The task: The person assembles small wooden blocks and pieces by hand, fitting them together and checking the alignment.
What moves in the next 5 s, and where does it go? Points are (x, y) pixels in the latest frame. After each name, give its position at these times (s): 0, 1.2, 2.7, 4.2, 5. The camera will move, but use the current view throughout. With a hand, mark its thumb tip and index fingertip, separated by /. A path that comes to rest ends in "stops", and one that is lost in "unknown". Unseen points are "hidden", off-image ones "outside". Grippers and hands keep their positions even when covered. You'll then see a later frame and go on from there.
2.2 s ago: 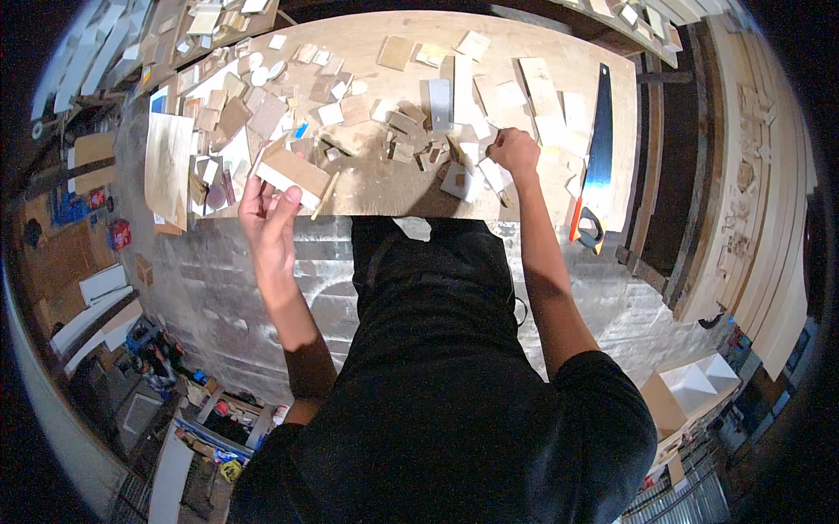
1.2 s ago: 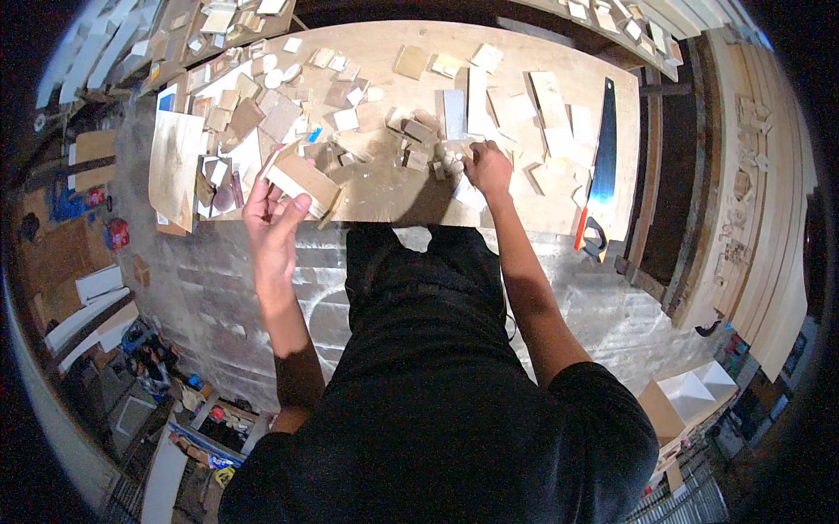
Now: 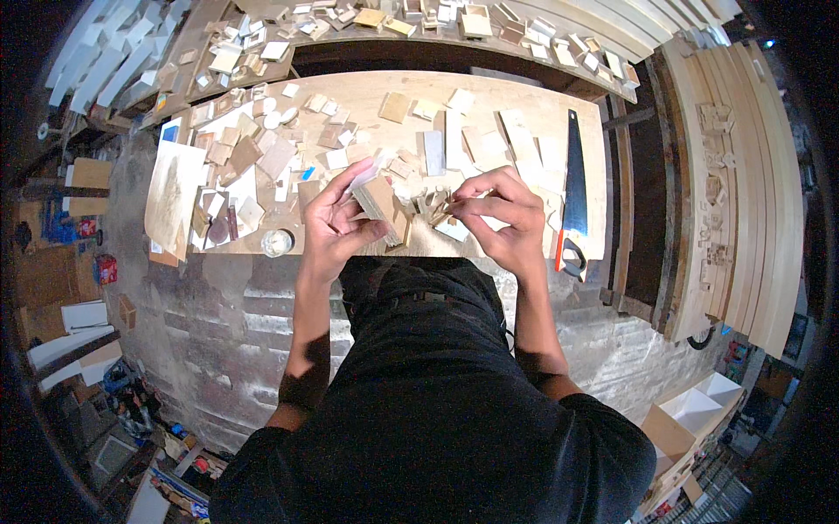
wooden block assembly with flat end plates: (378, 200) (282, 214) (229, 212) (215, 195) (222, 194)
small rectangular wooden block: (454, 203) (497, 235) (440, 219) (321, 195) (317, 187)
left hand: (388, 226)/(369, 161) (284, 226)/(260, 190) (230, 225)/(214, 186) (212, 208)/(208, 168) (220, 212)/(219, 160)
right hand: (465, 210)/(459, 206) (494, 243)/(508, 235) (426, 215)/(434, 213) (318, 215)/(335, 209) (311, 209)/(319, 172)

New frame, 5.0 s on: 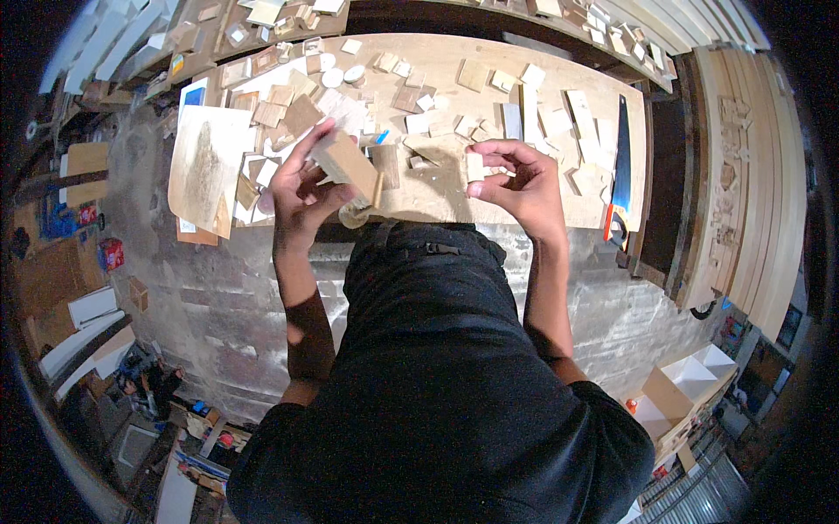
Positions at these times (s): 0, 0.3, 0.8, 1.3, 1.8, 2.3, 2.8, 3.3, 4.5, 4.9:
wooden block assembly with flat end plates: (349, 166) (413, 178) (425, 173) (426, 167) (424, 157) (434, 158) (441, 165) (442, 172) (456, 178) (453, 176)
small rectangular wooden block: (475, 168) (439, 181) (445, 182) (447, 172) (479, 159) (498, 163) (477, 176) (466, 184) (478, 193) (475, 194)
left hand: (360, 191)/(330, 124) (419, 213)/(402, 129) (436, 210)/(421, 124) (438, 198)/(422, 114) (434, 195)/(417, 111) (443, 197)/(431, 115) (448, 205)/(438, 123) (447, 208)/(438, 125) (458, 215)/(453, 132) (457, 213)/(452, 130)
right hand: (469, 190)/(475, 151) (438, 206)/(445, 160) (444, 204)/(455, 172) (445, 193)/(455, 163) (497, 167)/(489, 155) (485, 181)/(484, 157) (481, 191)/(473, 169) (473, 199)/(463, 169) (480, 211)/(484, 183) (477, 209)/(485, 184)

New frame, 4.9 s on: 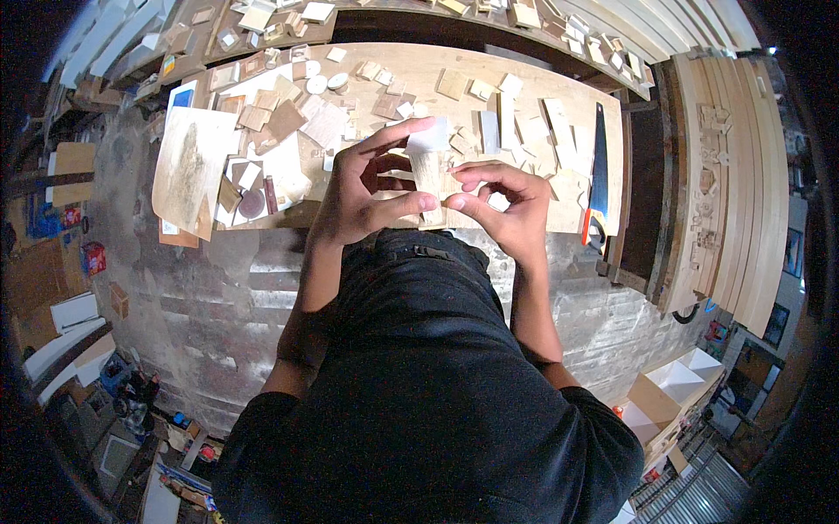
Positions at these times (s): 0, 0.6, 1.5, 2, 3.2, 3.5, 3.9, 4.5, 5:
wooden block assembly with flat end plates: (427, 168) (422, 170) (409, 203) (424, 213) (462, 195) (468, 189) (442, 179) (423, 181) (422, 194)
small rectangular wooden block: (450, 186) (448, 193) (423, 226) (445, 230) (475, 205) (481, 203) (511, 190) (500, 190) (508, 190)
left hand: (432, 203)/(428, 124) (424, 207)/(421, 122) (390, 225)/(421, 150) (421, 246)/(429, 158) (462, 225)/(455, 132) (470, 218)/(456, 135) (451, 208)/(427, 143) (427, 199)/(420, 156) (415, 200)/(422, 165)
right hand: (451, 201)/(459, 177) (463, 201)/(458, 183) (451, 239)/(448, 229) (444, 241)/(454, 222) (478, 222)/(487, 208) (481, 216)/(490, 202) (508, 192)/(515, 185) (501, 193)/(508, 188) (507, 195)/(514, 191)

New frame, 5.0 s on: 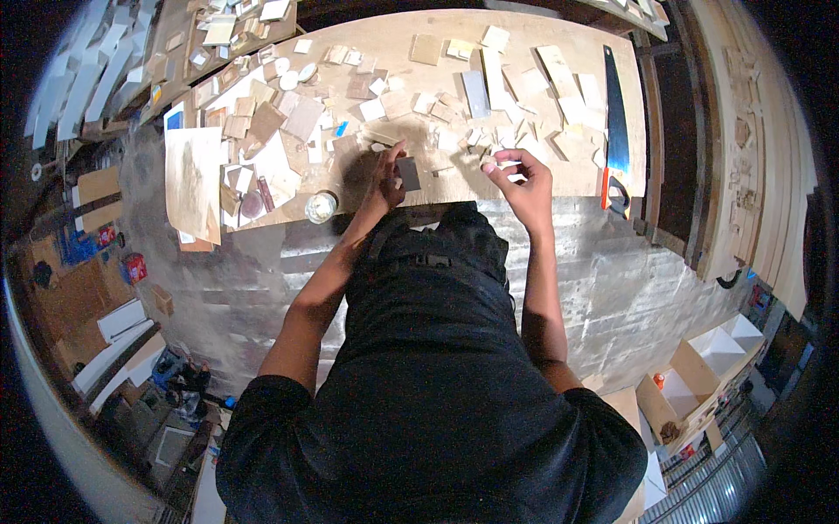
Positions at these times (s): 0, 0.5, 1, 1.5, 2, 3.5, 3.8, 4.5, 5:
small rectangular wooden block: (489, 161) (490, 168) (490, 171) (491, 174) (448, 193) (295, 261) (296, 255) (291, 248) (277, 243)
thin wooden glue stick: hidden hidden hidden hidden hidden hidden (329, 203) (343, 198) (348, 196)
left hand: (405, 179)/(404, 143) (417, 181)/(417, 145) (417, 180)/(418, 146) (411, 190)/(402, 150) (397, 209)/(382, 176) (300, 276)/(293, 248) (299, 271)/(294, 244) (294, 263)/(288, 236) (284, 255)/(272, 233)
right hand: (487, 167)/(497, 161) (489, 173)/(499, 165) (488, 177)/(498, 168) (489, 180)/(497, 171) (473, 184)/(447, 184) (305, 252)/(306, 252) (329, 207)/(340, 196) (351, 200)/(351, 194) (358, 197)/(355, 191)

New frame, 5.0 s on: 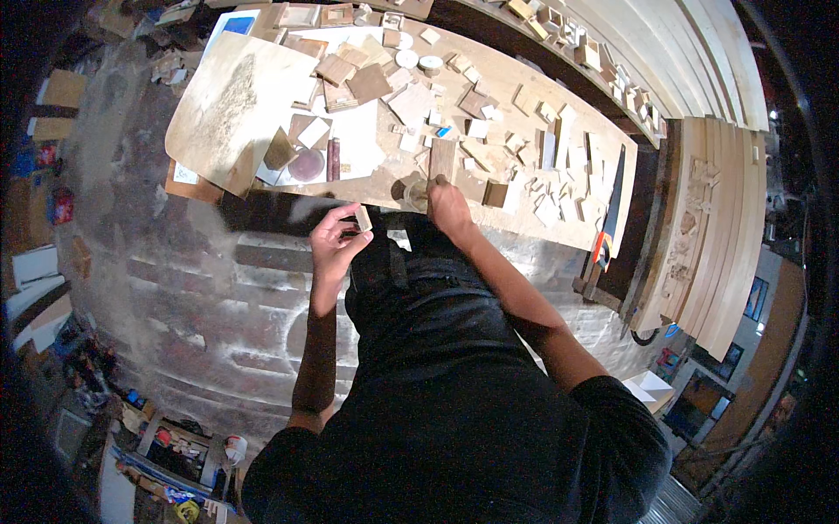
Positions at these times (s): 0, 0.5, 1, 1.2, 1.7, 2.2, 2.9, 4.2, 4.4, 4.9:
small rectangular wooden block: (363, 219) (375, 214) (376, 222) (375, 223) (410, 207) (477, 230) (483, 247) (374, 193) (350, 191) (342, 205)
thin wooden glue stick: (422, 195) (425, 192) (416, 196) (416, 196) (453, 201) (503, 237) (502, 250) (443, 198) (425, 192) (415, 195)
left hand: (371, 234)/(358, 205) (381, 230)/(370, 202) (382, 238)/(371, 211) (380, 239)/(370, 212) (411, 232)/(405, 189) (471, 263)/(480, 200) (474, 276)/(490, 217) (385, 217)/(369, 170) (358, 215)/(341, 174) (351, 225)/(334, 192)
right hand: (435, 200)/(433, 193) (436, 194)/(435, 188) (426, 197)/(428, 198) (426, 197)/(426, 195) (472, 208)/(463, 199) (521, 243)/(527, 233) (521, 253)/(527, 244) (457, 200)/(459, 195) (433, 196)/(436, 193) (425, 198)/(426, 197)

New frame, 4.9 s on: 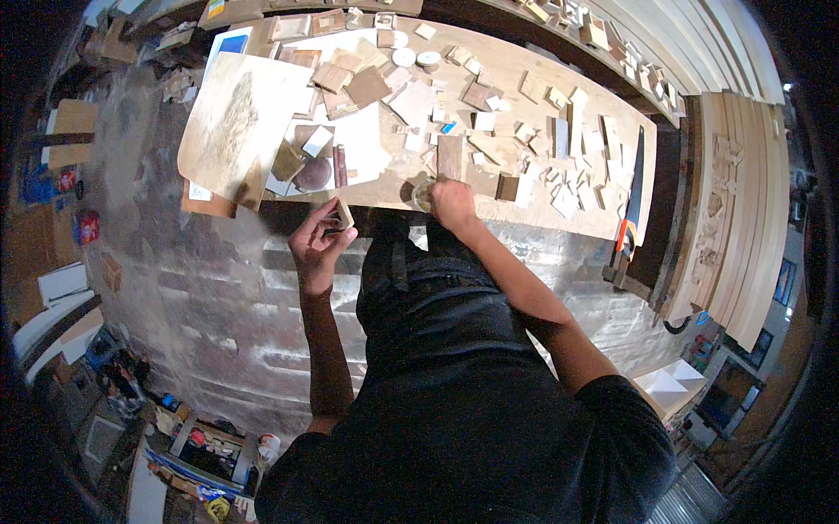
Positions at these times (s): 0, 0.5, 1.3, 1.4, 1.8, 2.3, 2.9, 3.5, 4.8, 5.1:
small rectangular wooden block: (345, 214) (351, 204) (439, 200) (441, 202) (450, 204) (457, 209) (468, 211) (472, 206) (478, 214) (478, 216)
thin wooden glue stick: (426, 194) (429, 189) (468, 197) (474, 199) (483, 197) (492, 194) (500, 199) (488, 237) (501, 201) (502, 235)
left hand: (354, 232)/(336, 201) (358, 226)/(344, 190) (442, 235)/(439, 167) (442, 238)/(440, 170) (449, 241)/(447, 173) (456, 246)/(455, 175) (466, 245)/(463, 170) (470, 241)/(463, 167) (475, 248)/(465, 171) (475, 251)/(464, 175)
right hand: (435, 196)/(437, 196) (444, 189)/(444, 184) (494, 205)/(498, 196) (502, 204)/(507, 194) (510, 207)/(515, 198) (518, 208)/(526, 200) (523, 224)/(528, 214) (521, 237)/(523, 233) (524, 223)/(524, 215) (524, 238)/(525, 233)

